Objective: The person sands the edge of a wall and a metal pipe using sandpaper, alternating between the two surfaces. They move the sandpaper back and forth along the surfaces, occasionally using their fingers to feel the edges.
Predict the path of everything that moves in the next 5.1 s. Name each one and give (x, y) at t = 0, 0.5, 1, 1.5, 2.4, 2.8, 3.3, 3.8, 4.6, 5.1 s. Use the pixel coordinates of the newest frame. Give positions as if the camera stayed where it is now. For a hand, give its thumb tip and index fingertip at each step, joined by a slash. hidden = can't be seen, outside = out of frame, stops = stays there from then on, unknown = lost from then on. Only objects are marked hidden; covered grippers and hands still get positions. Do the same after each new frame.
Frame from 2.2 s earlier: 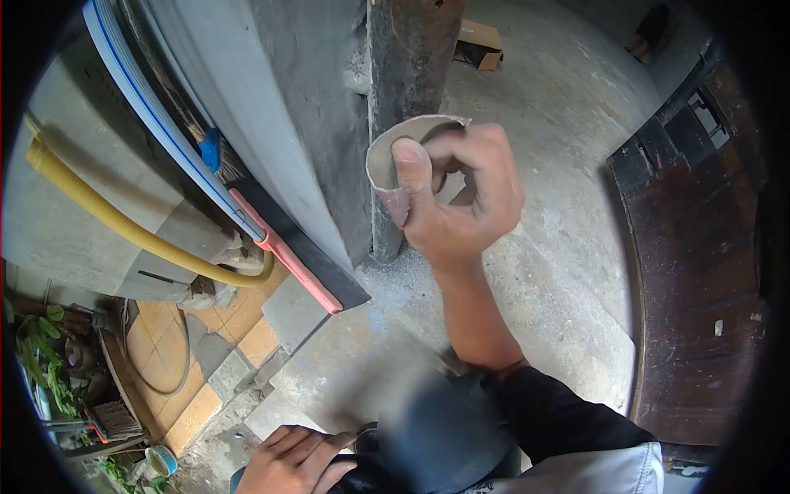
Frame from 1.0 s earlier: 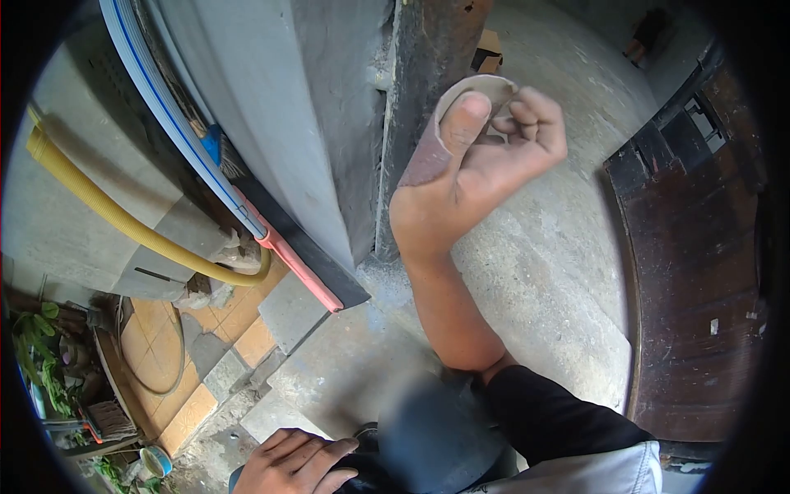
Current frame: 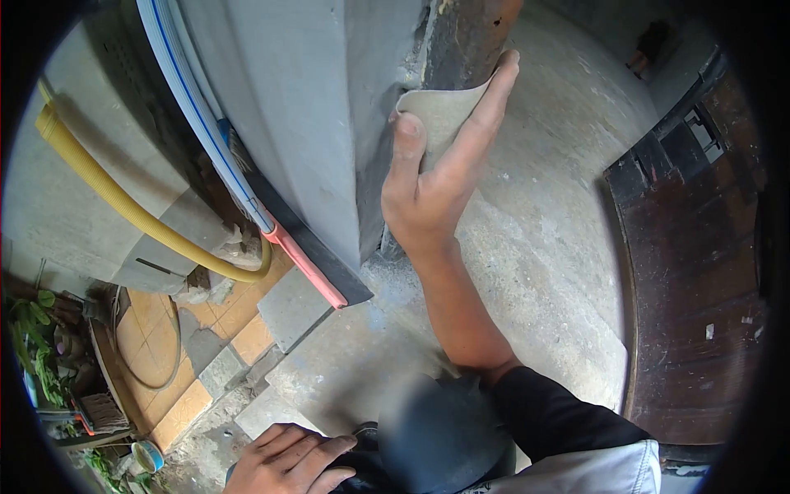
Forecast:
reddish-brown sandpaper sheet: (441, 117) (433, 154) (428, 164) (430, 157) (436, 140) (405, 220) (412, 208) (414, 196) (396, 238) (401, 234)
left hand: (354, 473)/(346, 443) (344, 470)/(338, 443) (351, 475)/(344, 445) (363, 484)/(358, 456) (346, 467)/(342, 437) (347, 469)/(332, 439) (350, 449)/(343, 418) (359, 459)/(356, 422) (356, 453)/(345, 412) (358, 469)/(344, 428)
right hand: (393, 114)/(509, 62) (408, 136)/(486, 88) (398, 152)/(476, 103) (396, 137)/(492, 94) (402, 133)/(490, 86) (383, 206)/(443, 170) (394, 194)/(449, 158) (387, 194)/(456, 153) (385, 221)/(432, 188) (377, 226)/(422, 201)

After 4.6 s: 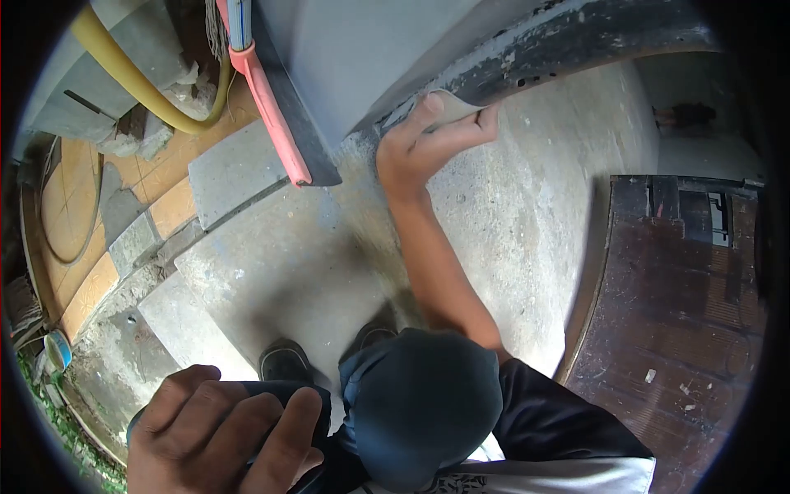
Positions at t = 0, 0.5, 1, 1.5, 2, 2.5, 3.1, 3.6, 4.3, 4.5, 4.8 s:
reddish-brown sandpaper sheet: (453, 109) (454, 108) (439, 118) (464, 109) (490, 102) (504, 92) hidden hidden hidden hidden hidden
left hand: (318, 462)/(306, 397) (315, 478)/(298, 418) (295, 473)/(275, 403) (311, 462)/(291, 389) outside/(337, 452) outside outside outside unknown
right hand: (456, 75)/(536, 75) (429, 80)/(503, 84) (412, 86)/(507, 92) (568, 95)/(597, 77) (455, 101)/(536, 92) (486, 62)/(582, 75) unknown

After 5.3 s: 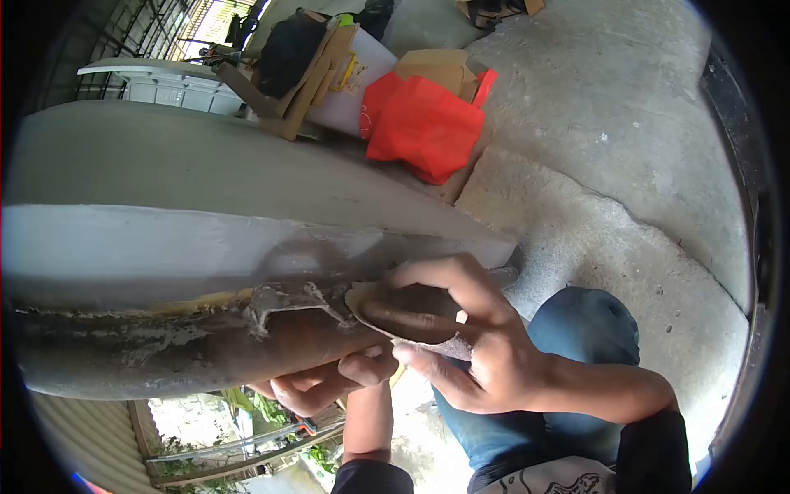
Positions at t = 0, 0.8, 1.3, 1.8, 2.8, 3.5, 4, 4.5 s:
reddish-brown sandpaper sheet: (407, 315) (400, 332) (430, 318) (362, 335) (443, 305) (437, 315) (433, 323) (438, 334)
left hand: (333, 323)/(267, 323) (322, 319)/(266, 304) (320, 314)/(269, 294) (386, 284)/(336, 247) unknown
right hand: (406, 345)/(379, 300) (409, 351)/(372, 311) (425, 339)/(399, 302) (403, 345)/(382, 301) (435, 323)/(418, 288) (440, 321)/(416, 277) (429, 330)/(407, 284) (433, 326)/(410, 292)

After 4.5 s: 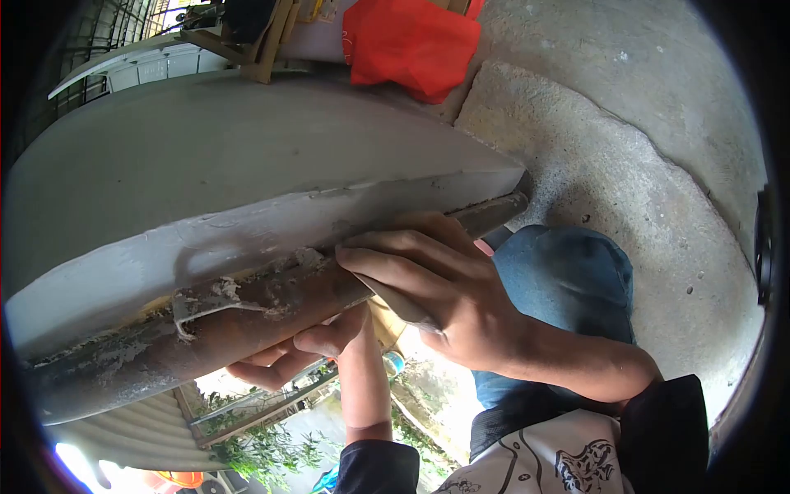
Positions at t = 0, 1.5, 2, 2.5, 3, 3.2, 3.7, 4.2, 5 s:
reddish-brown sandpaper sheet: (397, 303) (418, 263) (387, 298) (340, 329) (394, 293) (370, 310) (334, 326) (363, 302) (416, 285)
right hand: (396, 290)/(357, 256) (423, 274)/(381, 242) (398, 295)/(365, 257) (369, 319)/(343, 264) (385, 310)/(352, 264) (378, 308)/(353, 260) (357, 324)/(340, 269) (382, 302)/(361, 256) (400, 301)/(369, 261)

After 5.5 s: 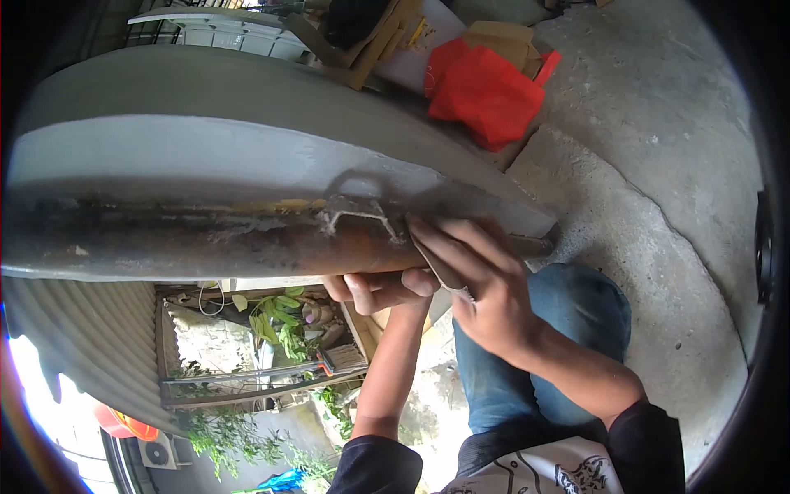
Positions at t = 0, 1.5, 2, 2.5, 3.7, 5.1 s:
reddish-brown sandpaper sheet: (444, 269) (450, 261) (474, 256) (228, 256) (191, 248) (148, 207)
right hand: (444, 271)/(424, 230) (440, 270)/(404, 217) (461, 261)/(433, 220) (219, 276)/(194, 229) (211, 283)/(265, 258) (179, 269)/(255, 252)

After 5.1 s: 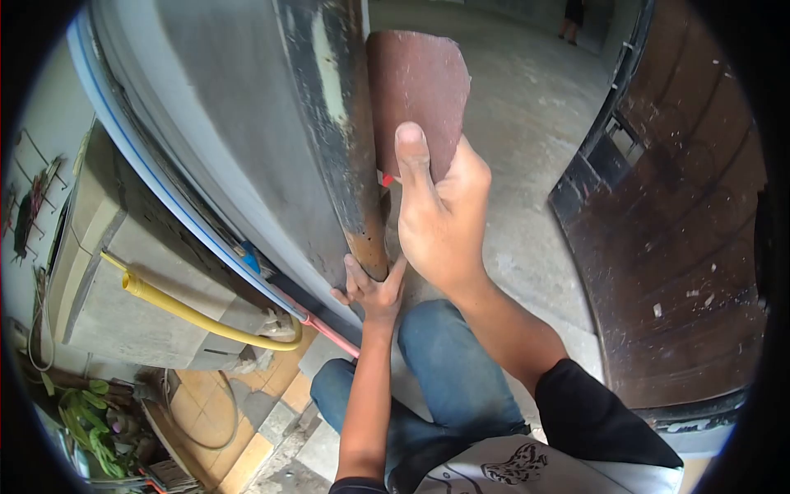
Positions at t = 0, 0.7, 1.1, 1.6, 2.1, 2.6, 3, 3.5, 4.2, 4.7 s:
reddish-brown sandpaper sheet: (417, 99) (422, 109) (410, 151) (495, 139) (375, 215) (364, 197) (367, 210) (446, 210) (409, 219) (419, 209)
left hand: (402, 262)/(385, 250) (399, 267)/(367, 254) (397, 268)/(371, 254) (389, 269)/(387, 256) (374, 278)/(388, 267) (371, 283)/(379, 264) (367, 277)/(363, 257) (371, 312)/(364, 286) (414, 247)/(422, 209) (411, 227)/(412, 210)
right hand: (406, 137)/(402, 169) (415, 149)/(418, 192) (405, 173)/(396, 201) (480, 161)/(464, 154) (383, 240)/(375, 183) (387, 220)/(367, 157) (411, 230)/(383, 185) (449, 228)/(438, 212) (393, 216)/(394, 199) (412, 185)/(396, 172)

